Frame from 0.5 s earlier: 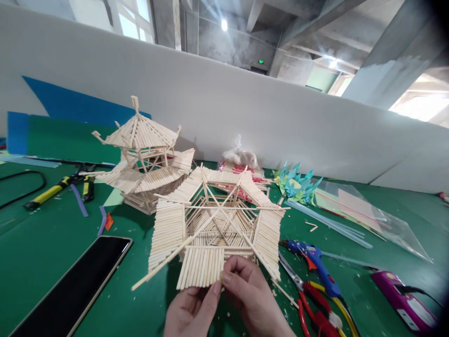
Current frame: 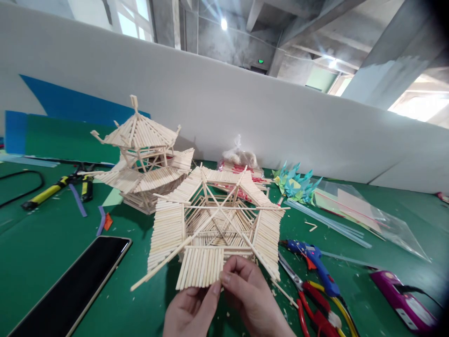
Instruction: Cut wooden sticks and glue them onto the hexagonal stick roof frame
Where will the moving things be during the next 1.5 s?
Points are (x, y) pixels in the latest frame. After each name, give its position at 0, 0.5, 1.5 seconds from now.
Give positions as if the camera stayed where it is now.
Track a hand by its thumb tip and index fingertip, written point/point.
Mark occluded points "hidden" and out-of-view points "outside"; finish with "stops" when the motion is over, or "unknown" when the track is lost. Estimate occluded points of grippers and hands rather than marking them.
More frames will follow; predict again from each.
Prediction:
right hand: (222, 274)/(227, 282) (226, 271)/(228, 281) (298, 293)/(295, 302)

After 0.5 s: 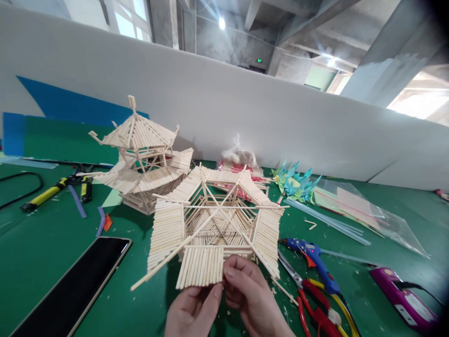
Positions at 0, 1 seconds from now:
long wooden stick: (283, 290) (294, 293)
left hand: (221, 280)/(219, 268) (224, 277)/(223, 298)
right hand: (226, 269)/(228, 280) (297, 290)/(295, 300)

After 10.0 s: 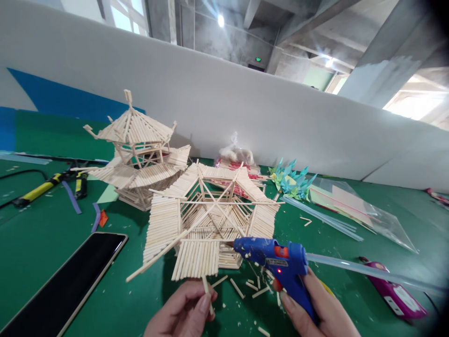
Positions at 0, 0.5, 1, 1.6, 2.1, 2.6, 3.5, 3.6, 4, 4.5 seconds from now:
blue hot glue gun: hidden (343, 242) (313, 250) (308, 250) stops
short wooden stick: hidden hidden (235, 310) (239, 294) (236, 283) (225, 263) (222, 259) stops

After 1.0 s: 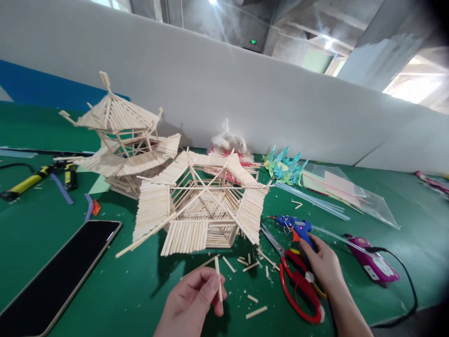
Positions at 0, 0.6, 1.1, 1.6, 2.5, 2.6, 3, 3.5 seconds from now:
short wooden stick: (219, 279) (223, 266) (221, 257) (211, 241) (209, 238) stops
left hand: (220, 272)/(222, 288) (226, 264)/(225, 274) (219, 257)/(221, 257) (200, 252)/(201, 252) (202, 248)/(202, 245) stops
right hand: (303, 238)/(305, 234) (225, 277)/(222, 294) (224, 260)/(222, 279) (213, 240)/(214, 258) (209, 239)/(215, 257) stops

